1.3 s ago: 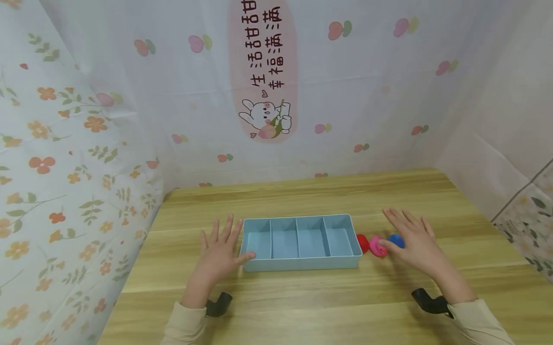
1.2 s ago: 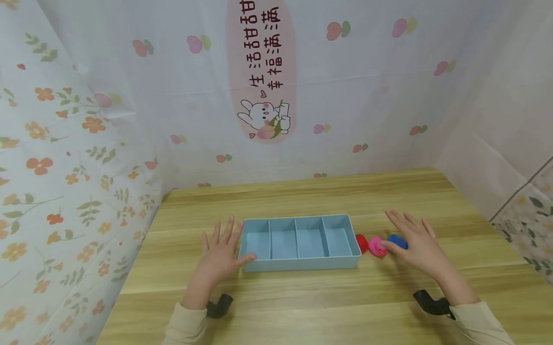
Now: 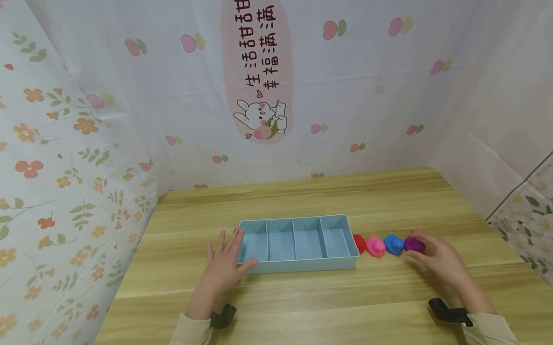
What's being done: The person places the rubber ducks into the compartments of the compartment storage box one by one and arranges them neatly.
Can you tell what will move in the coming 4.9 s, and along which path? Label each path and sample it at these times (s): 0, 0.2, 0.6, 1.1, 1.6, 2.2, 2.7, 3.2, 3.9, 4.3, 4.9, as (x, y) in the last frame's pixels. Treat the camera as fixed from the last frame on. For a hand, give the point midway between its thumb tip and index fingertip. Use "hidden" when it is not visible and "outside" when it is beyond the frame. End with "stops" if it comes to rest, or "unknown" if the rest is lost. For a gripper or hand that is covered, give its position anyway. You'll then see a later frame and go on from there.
purple rubber duck: (414, 245) (414, 245) (415, 246) (415, 244) (410, 239) (396, 236) (377, 236) (359, 232) (334, 229) (323, 230) (308, 229)
right hand: (412, 243) (416, 245) (418, 247) (422, 245) (416, 240) (401, 238) (383, 238) (364, 234) (338, 232) (326, 233) (310, 231)

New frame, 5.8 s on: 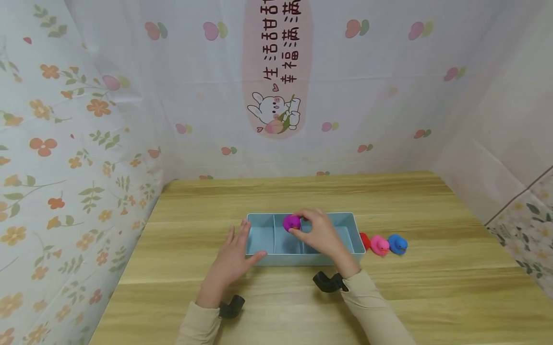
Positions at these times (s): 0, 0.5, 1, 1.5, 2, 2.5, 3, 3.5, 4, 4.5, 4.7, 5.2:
purple rubber duck: (291, 223) (276, 225) (263, 232) (261, 236) stops
right hand: (293, 226) (278, 228) (263, 235) (262, 239) (262, 242) (260, 240) (263, 229) (275, 224) (288, 225) (303, 225) (308, 224) (324, 224)

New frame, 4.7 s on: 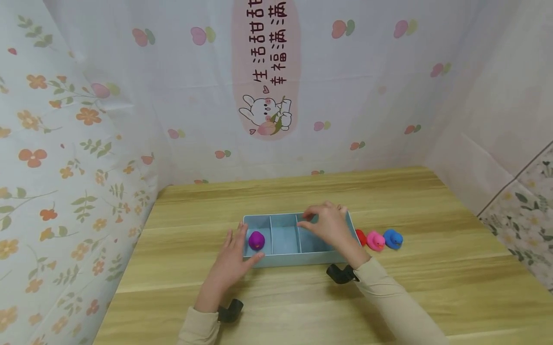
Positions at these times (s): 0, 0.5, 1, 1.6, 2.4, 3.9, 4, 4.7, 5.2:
blue rubber duck: (393, 239) (393, 239) (393, 239) (393, 239) (393, 239) (395, 237) (395, 235) (386, 230) (377, 227)
right hand: (303, 223) (319, 222) (341, 223) (371, 224) (394, 234) (399, 238) (399, 236) (390, 231) (379, 227)

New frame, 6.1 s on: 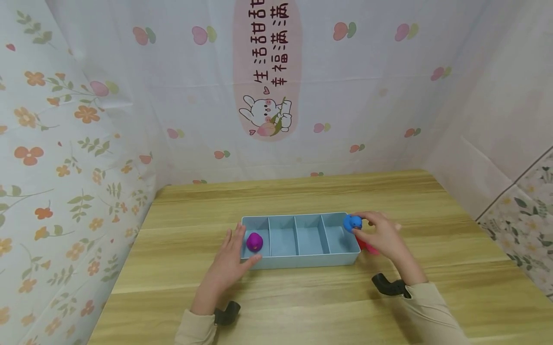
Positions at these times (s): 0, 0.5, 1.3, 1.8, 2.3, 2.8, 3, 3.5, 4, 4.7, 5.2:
blue rubber duck: (353, 223) (337, 224) (308, 221) (289, 227) (284, 234) (282, 239) stops
right hand: (356, 224) (339, 225) (309, 223) (291, 231) (285, 237) (284, 241) (284, 242) (284, 244) (288, 234) (311, 232) (330, 231)

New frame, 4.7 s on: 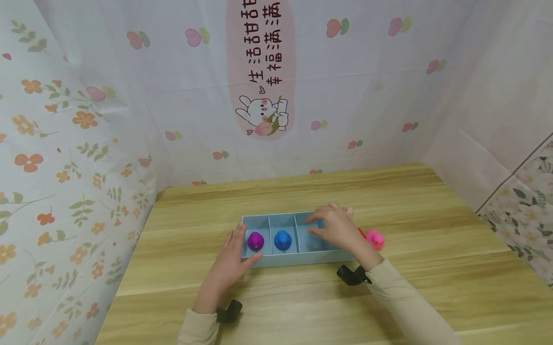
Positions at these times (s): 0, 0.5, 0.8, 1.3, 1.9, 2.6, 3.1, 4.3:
pink rubber duck: (375, 240) (375, 240) (375, 240) (375, 240) (375, 240) (375, 239) (375, 236) (366, 222)
right hand: (310, 229) (329, 228) (341, 226) (360, 227) (375, 231) (378, 241) (379, 238) (372, 222)

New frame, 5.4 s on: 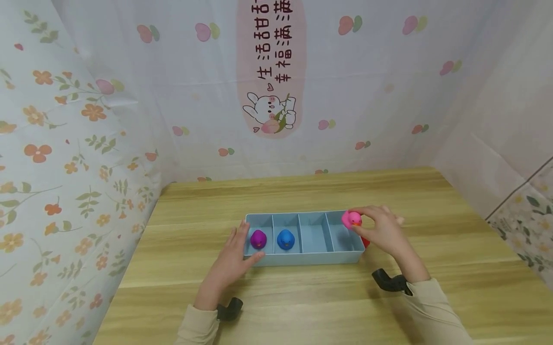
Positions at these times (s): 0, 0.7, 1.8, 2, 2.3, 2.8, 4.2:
pink rubber duck: (352, 219) (336, 222) (321, 226) (319, 227) (316, 231) (314, 236) (311, 237)
right hand: (355, 221) (340, 223) (323, 231) (322, 231) (319, 235) (317, 239) (312, 241)

